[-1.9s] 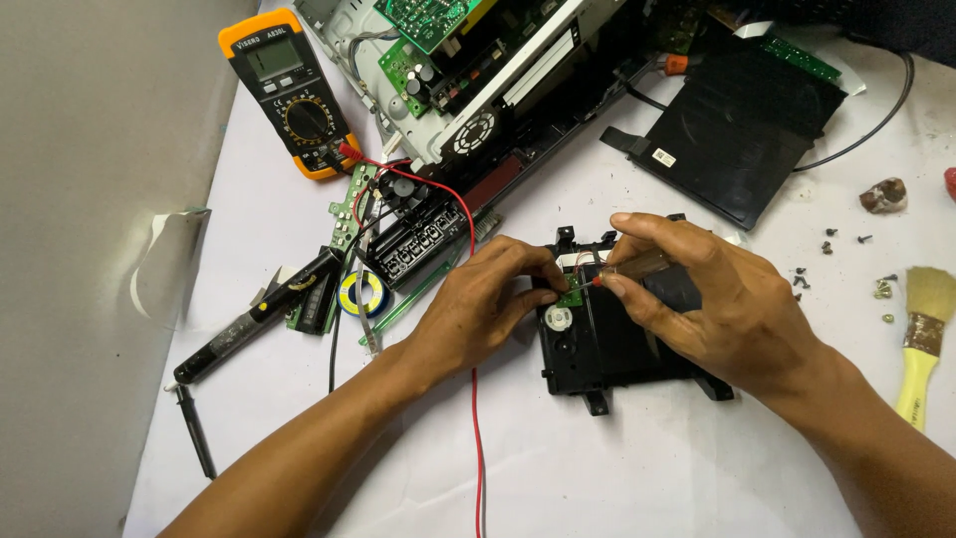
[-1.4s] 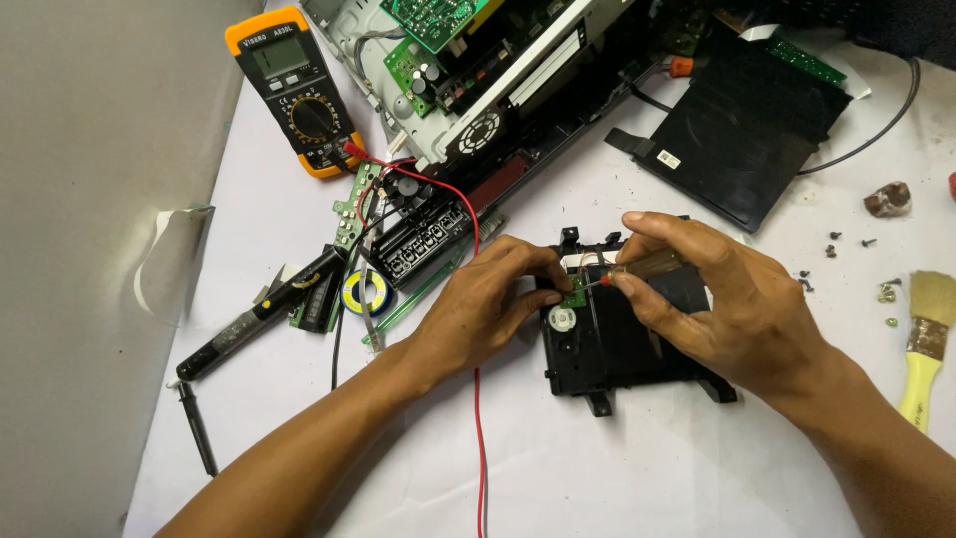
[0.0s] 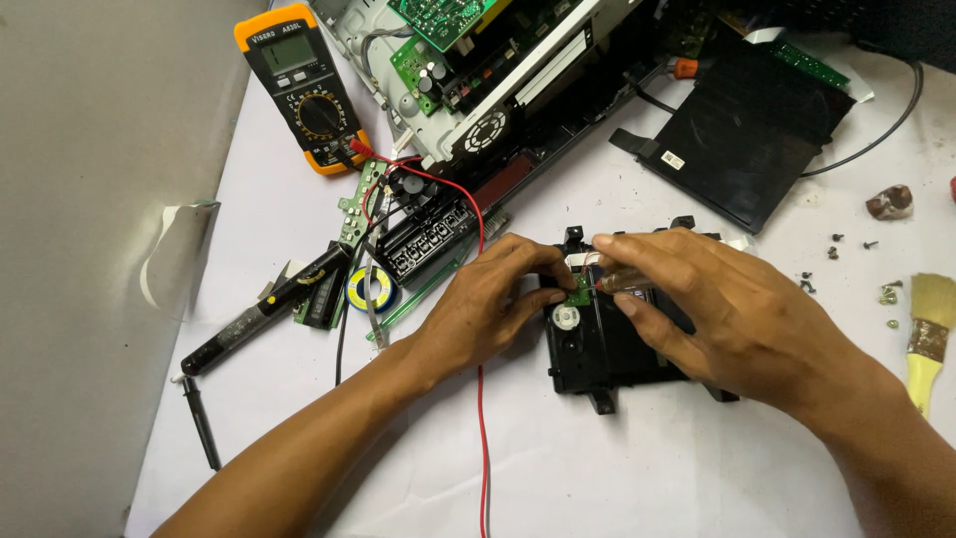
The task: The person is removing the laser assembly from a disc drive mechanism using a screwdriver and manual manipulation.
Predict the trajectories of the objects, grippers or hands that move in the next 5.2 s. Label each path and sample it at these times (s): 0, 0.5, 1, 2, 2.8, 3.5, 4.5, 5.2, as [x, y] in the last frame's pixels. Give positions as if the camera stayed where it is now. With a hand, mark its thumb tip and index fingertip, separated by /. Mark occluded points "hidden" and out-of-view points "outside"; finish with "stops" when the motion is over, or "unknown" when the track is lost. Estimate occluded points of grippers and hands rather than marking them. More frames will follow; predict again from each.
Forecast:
small screwdriver with clear and red handle: [615, 284] hidden hidden hidden hidden hidden [589, 278] [612, 258]
left hand: [562, 293]/[565, 277] [560, 295]/[562, 283] [560, 297]/[560, 282] [562, 295]/[564, 280] [551, 321]/[572, 316] [553, 321]/[573, 300] [541, 306]/[564, 298] [565, 315]/[569, 298]
right hand: [622, 306]/[613, 245] [583, 269]/[633, 256] [585, 291]/[610, 269] [595, 278]/[603, 246] [641, 289]/[616, 300] [583, 286]/[602, 286] [597, 291]/[607, 268] [606, 284]/[605, 246]

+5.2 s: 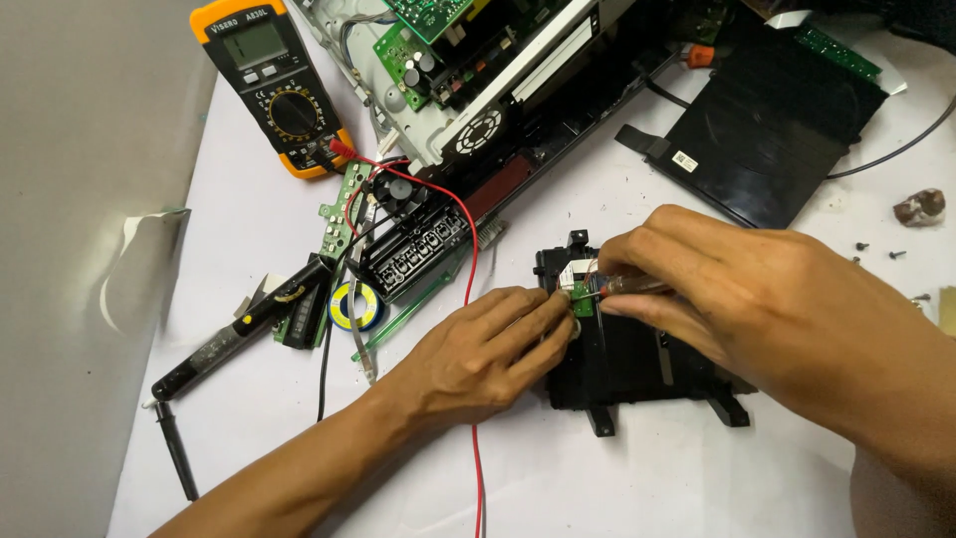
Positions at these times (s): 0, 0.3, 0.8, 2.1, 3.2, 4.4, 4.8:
small screwdriver with clear and red handle: [618, 285] [610, 292] [613, 290] [609, 288] hidden [673, 253] [784, 233]
black plastic disc drive mechanism: [633, 347] [630, 347] [630, 353] [637, 347] [627, 350] [647, 334] [657, 332]
left hand: [565, 340]/[569, 322] [564, 339]/[572, 320] [557, 339]/[572, 317] [495, 344]/[566, 334] [513, 337]/[583, 325] [540, 348]/[583, 323] [524, 335]/[581, 310]
right hand: [612, 315]/[611, 272] [605, 321]/[611, 280] [603, 308]/[623, 281] [604, 309]/[623, 289] [597, 310]/[644, 294] [660, 271]/[686, 240] [826, 230]/[785, 232]

